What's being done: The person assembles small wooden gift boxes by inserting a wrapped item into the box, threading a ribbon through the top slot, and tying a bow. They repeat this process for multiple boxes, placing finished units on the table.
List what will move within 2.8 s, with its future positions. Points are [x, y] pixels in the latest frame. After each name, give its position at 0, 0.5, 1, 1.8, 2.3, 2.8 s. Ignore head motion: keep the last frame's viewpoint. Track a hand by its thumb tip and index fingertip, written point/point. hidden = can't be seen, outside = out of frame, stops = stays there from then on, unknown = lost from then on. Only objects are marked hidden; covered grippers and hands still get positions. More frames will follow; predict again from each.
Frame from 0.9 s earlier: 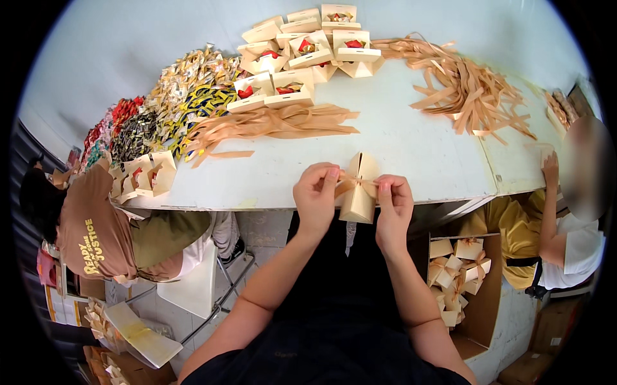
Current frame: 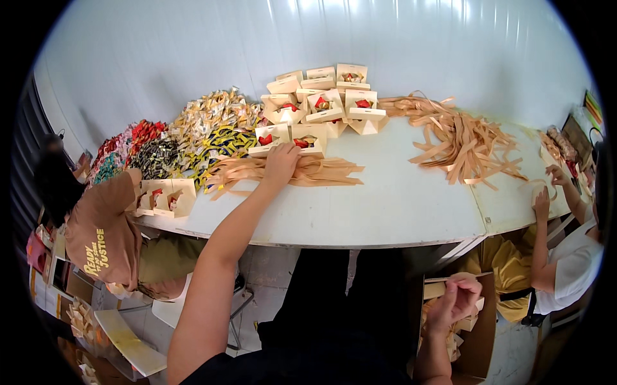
wooden gift box with red and yellow wrapped sweets: [308, 141] [329, 158] [363, 228] [357, 232] [325, 205] [323, 207]
left hand: [298, 156]/[297, 152] [317, 183]/[324, 178] [349, 245]/[356, 242] [350, 227]/[355, 214] [317, 204]/[321, 196] [318, 204]/[322, 197]
right hand: [452, 285]/[460, 284] [437, 262]/[445, 257] [370, 205]/[369, 210] [362, 226]/[361, 219] [356, 178]/[357, 168] [316, 176]/[312, 172]

